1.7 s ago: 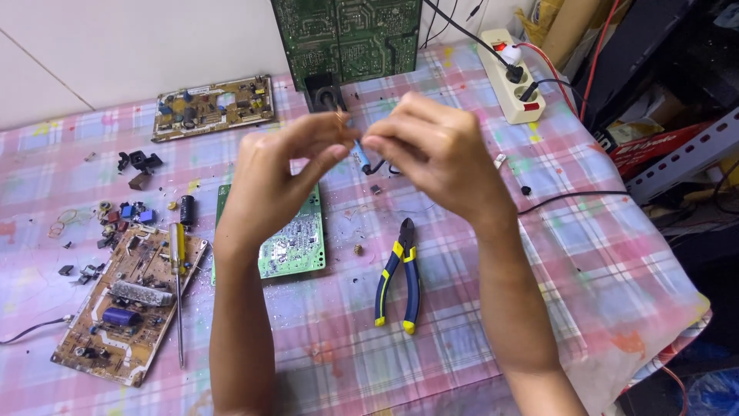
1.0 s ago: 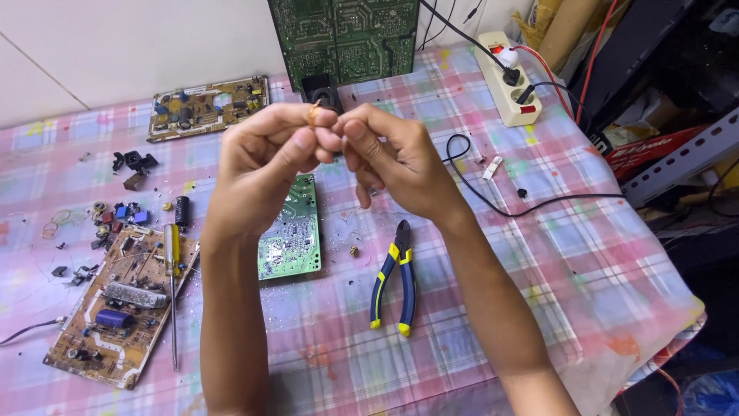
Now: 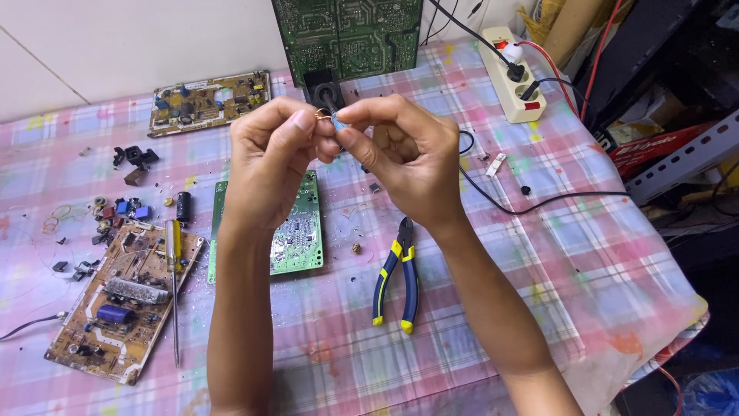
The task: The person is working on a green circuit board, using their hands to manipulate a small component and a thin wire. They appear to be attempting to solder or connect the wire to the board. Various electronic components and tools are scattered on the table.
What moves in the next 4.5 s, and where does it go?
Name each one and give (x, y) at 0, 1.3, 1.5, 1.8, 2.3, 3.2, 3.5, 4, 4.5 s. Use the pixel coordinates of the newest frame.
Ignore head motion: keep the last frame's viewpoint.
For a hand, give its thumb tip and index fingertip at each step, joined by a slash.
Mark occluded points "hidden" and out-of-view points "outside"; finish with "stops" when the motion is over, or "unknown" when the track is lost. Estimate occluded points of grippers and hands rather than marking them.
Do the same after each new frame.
thin copper wire coil: (323, 114) (286, 107) (286, 110) (352, 124) (310, 153) (331, 112) (323, 107) (306, 111) (324, 123)
left hand: (310, 116)/(323, 129) (285, 99)/(283, 102) (280, 103)/(283, 103) (358, 135)/(352, 137) (291, 138)/(291, 143) (336, 122)/(338, 122) (318, 113)/(321, 106) (301, 117)/(304, 110) (317, 122)/(330, 119)
right hand: (340, 132)/(344, 121) (422, 138)/(436, 146) (459, 115)/(451, 112) (378, 123)/(366, 98) (425, 97)/(414, 110) (462, 79)/(453, 60) (342, 170)/(347, 186) (431, 171)/(438, 192) (446, 121)/(436, 147)

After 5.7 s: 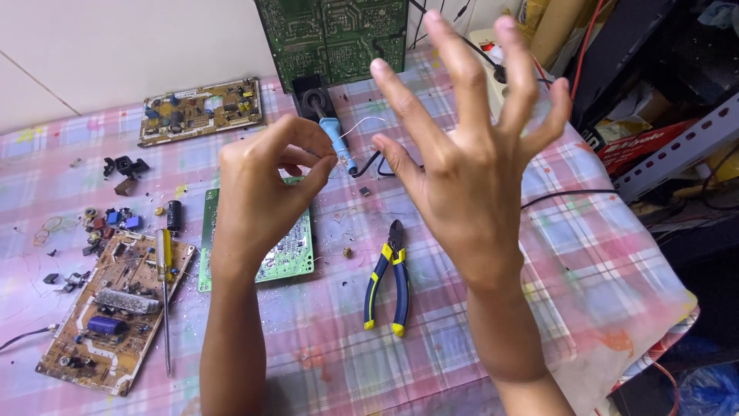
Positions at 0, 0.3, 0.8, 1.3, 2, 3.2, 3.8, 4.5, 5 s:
thin copper wire coil: (342, 153) (337, 151) (352, 169) (344, 159) (348, 110) (408, 97) (333, 59) (307, 156) (320, 110)
left hand: (329, 162)/(325, 153) (320, 156)/(321, 149) (358, 184)/(343, 152) (332, 156)/(330, 130) (323, 128)/(305, 119) (319, 142)/(339, 130) (249, 119)/(335, 95) (277, 123)/(297, 88) (313, 119)/(292, 76)
right hand: (374, 134)/(375, 74) (425, 124)/(414, 101) (365, 133)/(382, 142) (350, 168)/(355, 162) (410, 115)/(401, 126) (414, 107)/(412, 118) (422, 80)/(413, 84) (326, 168)/(323, 157) (347, 133)/(353, 148)

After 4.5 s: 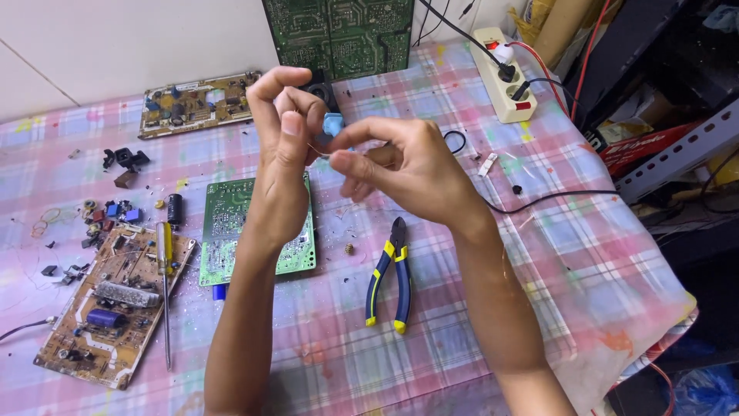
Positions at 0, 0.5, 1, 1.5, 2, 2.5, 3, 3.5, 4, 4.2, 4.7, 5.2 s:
thin copper wire coil: (316, 150) (330, 104) (331, 92) (326, 112) (274, 102) (347, 111) (360, 133) (365, 139) (362, 136) (356, 138) (368, 152) (354, 143)
left hand: (288, 115)/(307, 81) (323, 113)/(302, 68) (328, 110)/(328, 119) (318, 132)/(318, 142) (266, 100)/(274, 104) (341, 119)/(343, 127) (354, 141)/(355, 139) (363, 145)/(354, 124) (358, 153)/(366, 140) (360, 159)/(371, 151) (370, 180)/(381, 161) (353, 174)/(367, 147)
right hand: (335, 162)/(331, 152) (357, 128)/(362, 143) (359, 126)/(362, 133) (424, 70)/(420, 74) (482, 59)/(475, 66) (365, 116)/(364, 87) (360, 129)/(357, 118) (360, 127)/(361, 125) (361, 126)/(362, 123) (358, 128)/(361, 125) (375, 112)/(377, 116) (365, 107)/(366, 109)

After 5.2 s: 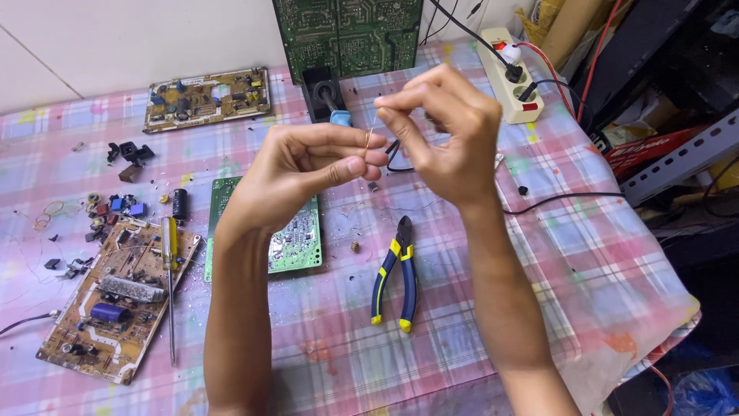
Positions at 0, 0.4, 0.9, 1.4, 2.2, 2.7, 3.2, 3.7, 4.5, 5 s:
thin copper wire coil: (368, 139) (328, 110) (369, 135) (358, 130) (353, 103) (379, 144) (329, 87) (372, 131) (323, 81) (366, 123)
left hand: (367, 170)/(381, 143) (328, 114)/(327, 62) (365, 161)/(381, 142) (359, 150)/(371, 140) (347, 118)/(351, 79) (385, 159)/(384, 158) (336, 103)/(335, 72) (377, 148)/(374, 154) (320, 97)/(324, 71) (369, 139)/(376, 131)
right hand: (379, 103)/(381, 105) (347, 135)/(342, 124) (378, 127)/(380, 127) (384, 106)/(386, 117) (368, 139)/(367, 133) (381, 131)/(389, 127) (366, 155)/(356, 146) (380, 122)/(376, 121) (357, 147)/(344, 133) (383, 112)/(382, 110)

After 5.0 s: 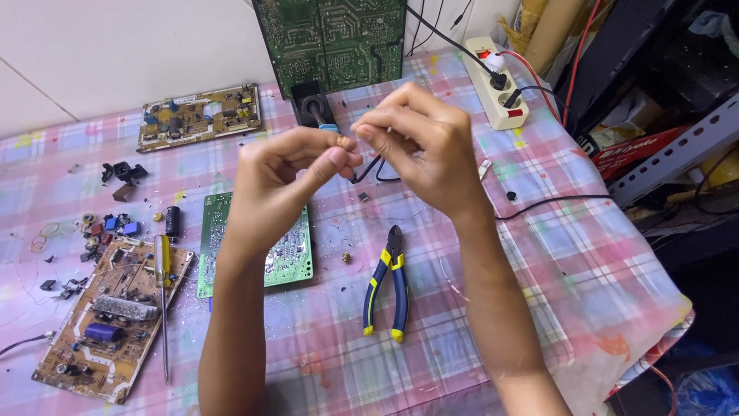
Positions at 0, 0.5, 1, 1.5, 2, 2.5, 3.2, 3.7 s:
thin copper wire coil: (342, 140) (316, 115) (310, 118) (345, 156) (283, 114) (192, 63) (367, 169) (342, 123)
left hand: (345, 155)/(352, 147) (313, 126)/(319, 104) (279, 137)/(322, 121) (344, 166)/(359, 171) (264, 118)/(296, 108) (207, 96)/(180, 48) (358, 202)/(379, 173) (355, 170)/(352, 114)
right hand: (357, 129)/(357, 127) (345, 157)/(333, 149) (347, 139)/(344, 130) (350, 149)/(360, 144) (314, 157)/(304, 123) (316, 189)/(312, 177) (399, 94)/(393, 106) (355, 156)/(370, 162)

